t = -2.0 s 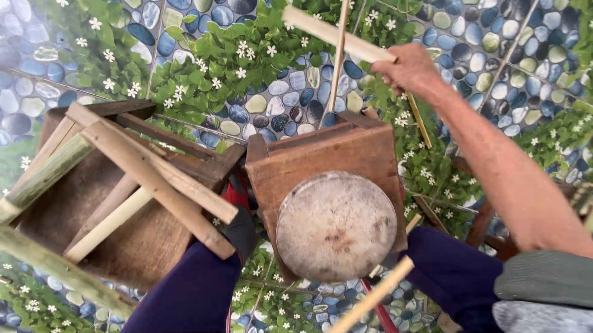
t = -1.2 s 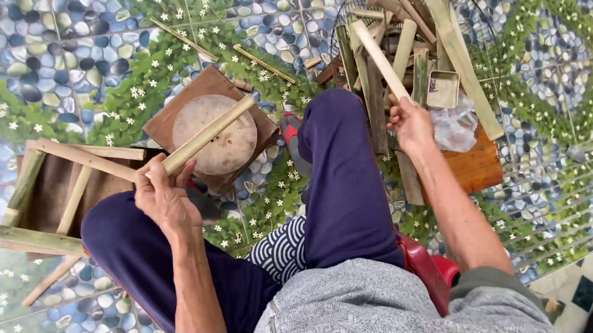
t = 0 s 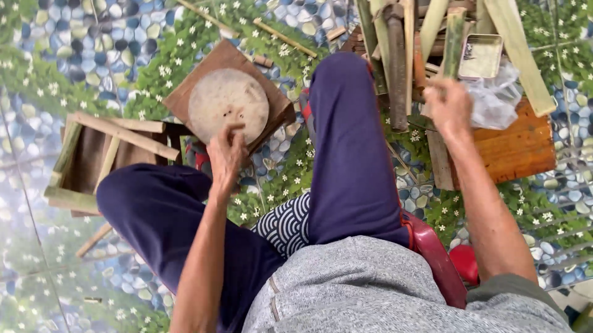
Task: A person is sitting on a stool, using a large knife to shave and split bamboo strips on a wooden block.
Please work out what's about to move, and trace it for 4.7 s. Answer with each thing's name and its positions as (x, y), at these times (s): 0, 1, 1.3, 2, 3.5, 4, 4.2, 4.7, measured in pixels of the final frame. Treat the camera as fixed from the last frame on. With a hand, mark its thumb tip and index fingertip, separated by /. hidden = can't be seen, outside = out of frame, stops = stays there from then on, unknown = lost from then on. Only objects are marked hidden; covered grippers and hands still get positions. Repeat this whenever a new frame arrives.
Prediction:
bamboo strip with mottled green back: hidden (173, 94) (168, 88) (220, 114) (168, 20) (133, 61) (138, 59) (143, 56)
flat bamboo strip with pale face: (451, 51) hidden hidden (429, 59) stops
large knife with orange wooden handle: (418, 48) (418, 48) (418, 48) (418, 48) outside (203, 79) (208, 79) (213, 65)
left hand: (242, 136)/(248, 126) (146, 73)/(155, 66) (153, 72)/(162, 66) (250, 110)/(252, 93) (213, 64)/(218, 51) (182, 79)/(180, 74) (181, 80)/(182, 76) (187, 81)/(190, 81)
right hand: (424, 91)/(425, 83) (292, 159)/(305, 159) (286, 150)/(294, 155) (261, 130)/(264, 128) outside (196, 85)/(195, 87) (198, 75)/(199, 81) (205, 61)/(201, 67)

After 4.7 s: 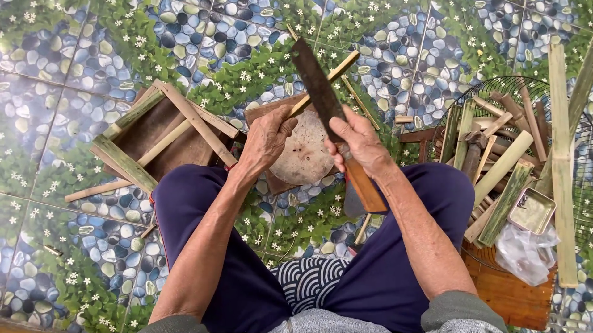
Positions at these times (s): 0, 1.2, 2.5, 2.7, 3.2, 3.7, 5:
bamboo strip with mottled green back: (304, 104) (283, 108) (285, 112) (294, 104) (271, 87) (335, 104) (345, 77)
large knife with orange wooden handle: (335, 125) (386, 102) (373, 107) (386, 100) (357, 109) (416, 92) (331, 137)
left hand: (295, 118)/(295, 118) (282, 116)/(280, 118) (281, 120)/(281, 108) (287, 116)/(285, 111) (287, 89)/(279, 79) (286, 107)/(287, 109) (286, 115)/(291, 124)
right hand: (333, 120)/(323, 120) (384, 95)/(374, 98) (370, 92)/(360, 99) (383, 93)/(379, 78) (340, 109)/(352, 85) (406, 77)/(414, 64) (314, 128)/(306, 126)

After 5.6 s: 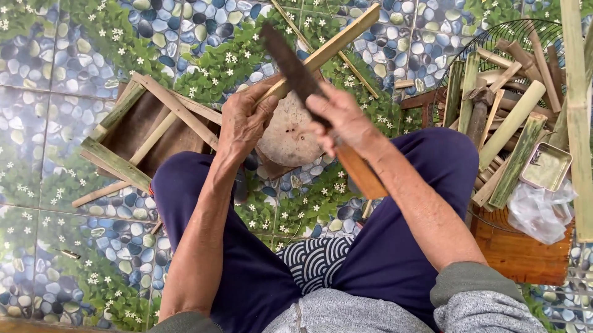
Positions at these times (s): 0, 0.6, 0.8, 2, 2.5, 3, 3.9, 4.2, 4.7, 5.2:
bamboo strip with mottled green back: (310, 65) (318, 70) (317, 73) (302, 83) (306, 64) (305, 76) (289, 69) (289, 74) (287, 59) (291, 64)
large knife with orange wooden handle: (321, 111) (324, 113) (333, 107) (377, 74) (371, 82) (365, 82) (300, 125) (344, 90) (383, 67) (339, 82)
left hand: (275, 96)/(281, 96) (280, 106)/(289, 103) (276, 108)/(286, 104) (265, 117)/(274, 110) (271, 101)/(276, 79) (286, 97)/(296, 97) (262, 88)/(281, 89) (261, 95)/(277, 88) (252, 95)/(267, 86) (253, 99)/(271, 90)
right hand: (308, 99)/(300, 92) (313, 100)/(303, 101) (333, 91)/(324, 93) (371, 55)/(382, 17) (364, 68)/(356, 46) (353, 62)/(355, 21) (295, 119)/(288, 127) (336, 73)/(325, 79) (378, 52)/(376, 58) (332, 77)/(324, 70)

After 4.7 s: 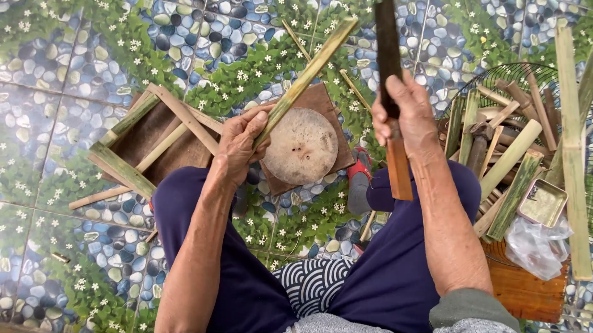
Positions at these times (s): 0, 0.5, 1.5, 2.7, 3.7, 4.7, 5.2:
bamboo strip with mottled green back: (301, 83) (305, 88) (303, 106) (322, 100) (247, 88) (295, 94) (305, 94)
large knife with orange wooden handle: (392, 97) (350, 107) (374, 108) (400, 100) (311, 140) (374, 105) (362, 102)
left hand: (266, 114)/(279, 106) (266, 118)/(284, 110) (286, 123)/(285, 128) (278, 124)/(280, 118) (258, 97)/(261, 85) (272, 122)/(281, 101) (276, 124)/(288, 107)
right hand: (389, 84)/(386, 89) (344, 103)/(335, 96) (364, 87)/(362, 76) (403, 70)/(398, 74) (295, 141)/(302, 138) (366, 85)/(364, 92) (356, 89)/(351, 90)

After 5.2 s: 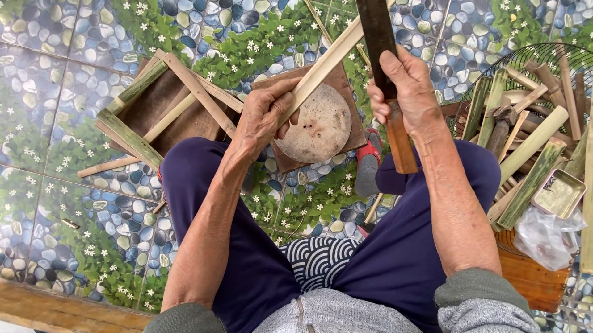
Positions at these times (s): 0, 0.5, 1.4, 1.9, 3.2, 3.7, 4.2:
bamboo strip with mottled green back: (324, 63) (313, 41) (331, 37) (328, 55) (348, 79) (352, 78) (312, 46)
large knife with orange wooden handle: (385, 74) (431, 59) (331, 110) (325, 110) (418, 63) (421, 69) (419, 55)
left hand: (291, 95)/(305, 76) (280, 91)/(289, 65) (304, 107)/(310, 70) (302, 113)/(310, 77) (309, 119)/(328, 92) (310, 118)/(320, 107) (234, 55)/(239, 52)
right hand: (380, 58)/(374, 60) (439, 34)/(421, 49) (323, 99)/(312, 112) (323, 105)/(309, 114) (427, 35)/(414, 31) (427, 37)/(422, 35) (414, 45)/(412, 43)

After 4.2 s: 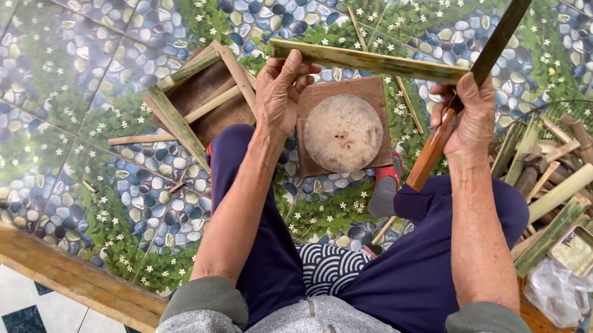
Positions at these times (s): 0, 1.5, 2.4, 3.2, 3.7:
bamboo strip with mottled green back: (369, 62) (358, 85) (338, 129) (353, 144) (351, 141)
flat bamboo strip with pale face: (550, 236) (550, 236) (550, 236) (550, 236) (555, 201)
large knife with orange wooden handle: (468, 88) (428, 98) (446, 106) (537, 231) (553, 231)
left hand: (297, 57)/(299, 55) (341, 97)/(350, 87) (336, 131)/(339, 116) (363, 122)/(369, 110) (366, 124)/(370, 114)
right hand: (466, 78)/(462, 77) (428, 81)/(412, 94) (457, 79)/(447, 79) (527, 216)/(534, 218) (540, 211)/(545, 220)

